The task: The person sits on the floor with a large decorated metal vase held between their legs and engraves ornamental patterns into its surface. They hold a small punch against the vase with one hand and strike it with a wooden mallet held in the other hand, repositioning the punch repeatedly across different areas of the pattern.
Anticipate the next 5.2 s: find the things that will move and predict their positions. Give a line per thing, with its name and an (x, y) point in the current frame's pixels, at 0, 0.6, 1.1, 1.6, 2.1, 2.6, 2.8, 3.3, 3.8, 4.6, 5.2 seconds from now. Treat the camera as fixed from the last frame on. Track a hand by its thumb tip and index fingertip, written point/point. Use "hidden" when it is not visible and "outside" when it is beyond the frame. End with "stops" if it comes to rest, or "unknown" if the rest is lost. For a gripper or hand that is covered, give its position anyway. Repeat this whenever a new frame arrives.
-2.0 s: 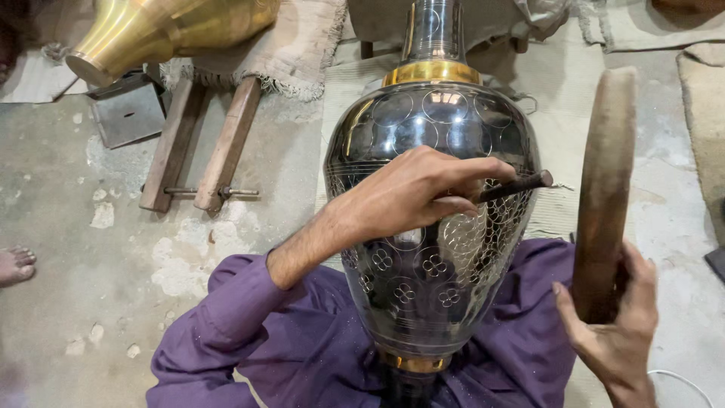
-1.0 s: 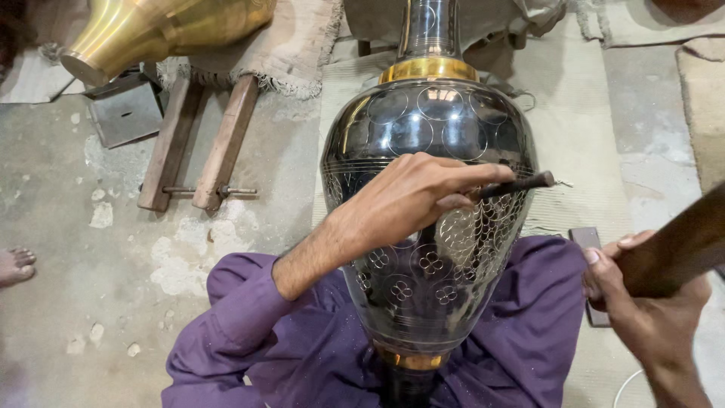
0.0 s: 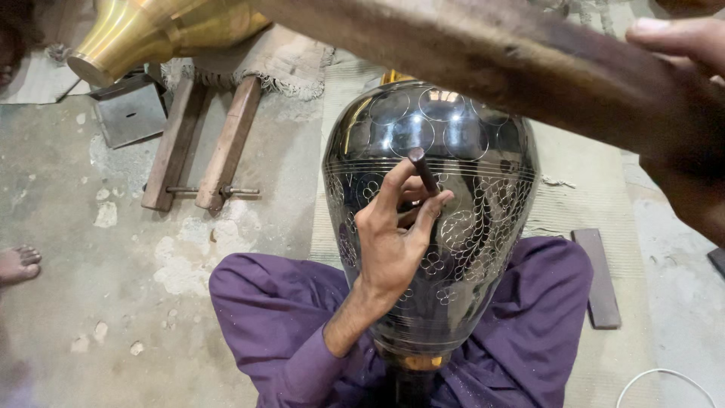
dark metal engraving punch: (428, 178) (435, 177) (441, 178) (478, 180) (502, 199) (508, 222) (511, 232) (501, 178) (522, 206) (498, 170) (455, 166)
wooden mallet stick: (498, 62) (495, 81) (514, 140) (542, 143) (570, 183) (581, 222) (630, 251) (635, 202) (658, 217) (711, 144) (549, 131)
left hand: (446, 197)/(423, 155) (449, 197)/(433, 156) (451, 197)/(437, 156) (466, 207)/(480, 157) (477, 221)/(520, 181) (470, 212)/(516, 202) (475, 210)/(520, 213) (476, 205)/(510, 152) (479, 214)/(532, 194) (473, 196)/(499, 152) (456, 194)/(450, 152)
right hand: (635, 137)/(628, 76) (646, 143)/(584, 67) (620, 157)/(567, 82) (629, 200)/(644, 148) (598, 252)/(630, 229) (573, 278)/(604, 271) (574, 280)/(612, 269) (566, 275)/(595, 262) (583, 271)/(643, 245) (633, 220)/(653, 172) (661, 182)/(606, 100)

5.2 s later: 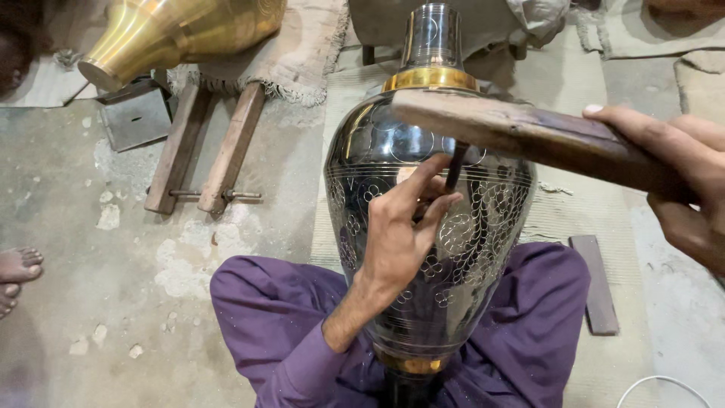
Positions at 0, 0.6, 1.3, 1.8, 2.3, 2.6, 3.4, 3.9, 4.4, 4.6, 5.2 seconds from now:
dark metal engraving punch: (454, 171) (433, 180) (463, 171) (493, 175) (509, 190) (511, 196) (508, 217) (511, 172) (522, 198) (519, 187) (467, 163)
wooden mallet stick: (546, 138) (516, 103) (588, 72) (682, 104) (683, 190) (598, 192) (589, 206) (584, 204) (658, 202) (684, 202) (560, 121)
left hand: (455, 199)/(450, 157) (452, 198)/(427, 160) (460, 197)/(460, 151) (475, 206)/(498, 158) (479, 217)/(514, 173) (476, 221)/(511, 180) (476, 230)/(523, 199) (481, 201)/(516, 154) (483, 208)/(533, 181) (485, 203)/(532, 170) (464, 187)/(465, 142)
right hand: (656, 189)/(601, 109) (630, 143)/(575, 59) (641, 154)/(614, 76) (615, 192)/(638, 132) (600, 223)/(630, 193) (595, 235)/(628, 202) (583, 261)/(610, 234) (573, 277)/(606, 228) (604, 261)/(641, 245) (604, 253)/(637, 231) (652, 170)/(627, 105)

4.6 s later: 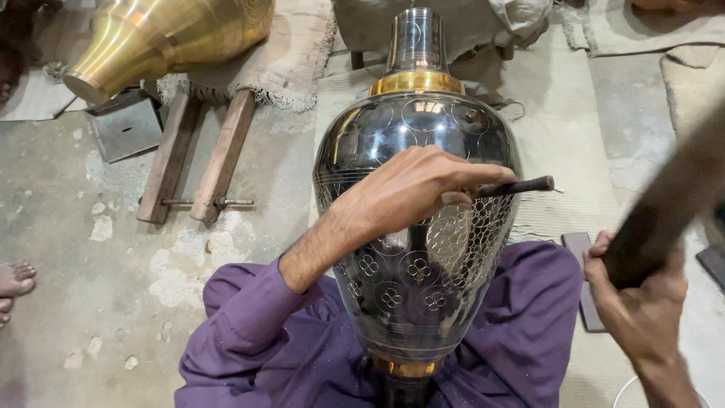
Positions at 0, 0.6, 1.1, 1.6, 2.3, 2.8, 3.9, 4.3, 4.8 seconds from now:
dark metal engraving punch: (506, 188) (454, 165) (431, 172) (424, 175) (458, 166) (478, 168) (484, 179) (489, 183) (501, 181)
wooden mallet stick: (671, 198) (545, 122) (493, 126) (475, 77) (610, 62) (646, 85) (552, 148) (666, 121) (560, 192)
left hand: (474, 205)/(518, 171) (452, 189)/(451, 145) (441, 195)/(425, 156) (439, 192)/(420, 156) (453, 190)/(454, 146) (459, 197)/(474, 148) (468, 206)/(490, 157) (462, 212)/(490, 166) (474, 200)/(512, 162)
right hand: (594, 251)/(625, 228) (636, 167)/(608, 105) (591, 165)/(542, 93) (605, 131)/(552, 50) (626, 149)/(620, 71) (612, 174)/(630, 130) (613, 203)/(620, 154) (602, 216)/(620, 188) (575, 258)/(599, 226)

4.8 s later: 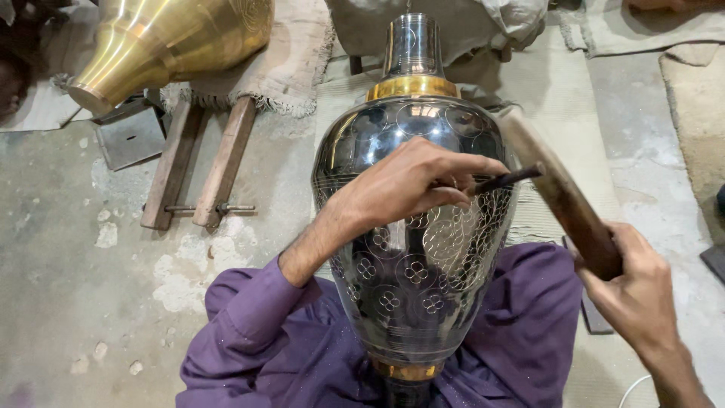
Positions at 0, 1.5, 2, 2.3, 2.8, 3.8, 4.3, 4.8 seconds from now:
dark metal engraving punch: (498, 182) (499, 174) (462, 157) (429, 166) (415, 171) (416, 175) (442, 159) (453, 161)
wooden mallet stick: (560, 193) (609, 156) (543, 113) (494, 66) (464, 120) (450, 121) (489, 105) (510, 102)
left hand: (472, 202)/(509, 164) (462, 199)/(493, 161) (453, 184)/(458, 135) (439, 185)/(423, 145) (437, 185)/(411, 154) (433, 185)/(408, 156) (445, 183)/(438, 144) (453, 188)/(448, 146)
right hand: (576, 259)/(600, 226) (606, 230)/(639, 197) (617, 164)/(624, 98) (610, 117)/(573, 47) (586, 132)/(527, 75) (568, 104)/(525, 38) (603, 120)/(560, 59) (614, 138)/(585, 76)

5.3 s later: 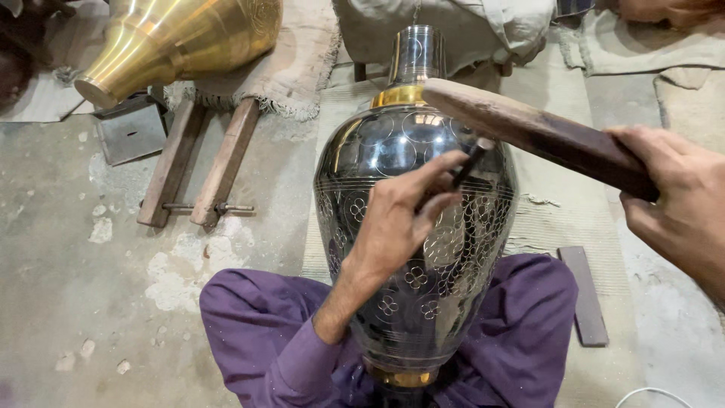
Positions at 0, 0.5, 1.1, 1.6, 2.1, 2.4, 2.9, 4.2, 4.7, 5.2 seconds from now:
dark metal engraving punch: (466, 169) (495, 170) (494, 178) (451, 157) (416, 167) (412, 184) (404, 183) (416, 172) (419, 166) (432, 161)
wooden mallet stick: (542, 134) (535, 187) (574, 174) (529, 108) (428, 70) (449, 138) (432, 109) (456, 68) (434, 61) (499, 42)
left hand: (454, 195)/(467, 154) (466, 194)/(501, 150) (462, 200)/(496, 161) (451, 186)/(448, 138) (431, 185)/(416, 155) (427, 192)/(407, 173) (429, 189)/(401, 176) (436, 188)/(414, 155) (436, 186)/(415, 152) (439, 185)/(426, 148)
right hand: (624, 183)/(603, 133) (588, 249)/(584, 197) (600, 223)/(627, 200) (604, 153)/(597, 88) (542, 110)/(513, 48) (543, 121)/(499, 73) (541, 119)/(493, 61) (603, 95)/(538, 21) (566, 111)/(527, 42) (609, 104)/(557, 38)

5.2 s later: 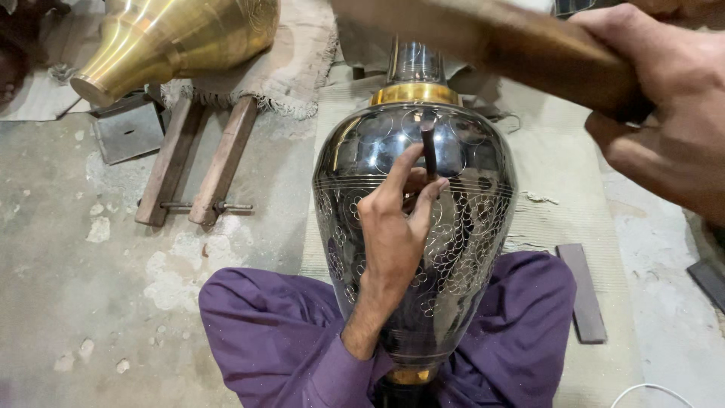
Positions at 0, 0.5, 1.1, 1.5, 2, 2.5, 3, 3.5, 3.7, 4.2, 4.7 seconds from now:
dark metal engraving punch: (431, 159) (441, 165) (484, 163) (493, 188) (490, 180) (477, 170) (485, 182) (481, 175) (475, 173) (491, 187) (476, 171)
wooden mallet stick: (498, 40) (559, 62) (581, 175) (663, 225) (662, 220) (672, 187) (618, 166) (588, 182) (561, 191) (675, 227) (659, 152)
left hand: (438, 183)/(425, 146) (448, 191)/(436, 148) (453, 185)/(491, 145) (457, 203)/(502, 173) (454, 201)/(493, 164) (452, 195)/(483, 147) (451, 202)/(487, 168) (458, 199)/(489, 154) (448, 199)/(482, 152) (458, 206)/(497, 170) (456, 196)/(481, 147)
right hand: (608, 102)/(557, 35) (607, 133)/(584, 71) (575, 256)/(602, 212) (574, 264)/(612, 249) (573, 241)/(613, 222) (581, 227)/(624, 212) (583, 236)/(632, 203) (586, 250)/(622, 212) (582, 259)/(601, 218) (594, 246)/(632, 235) (591, 242)/(629, 210)

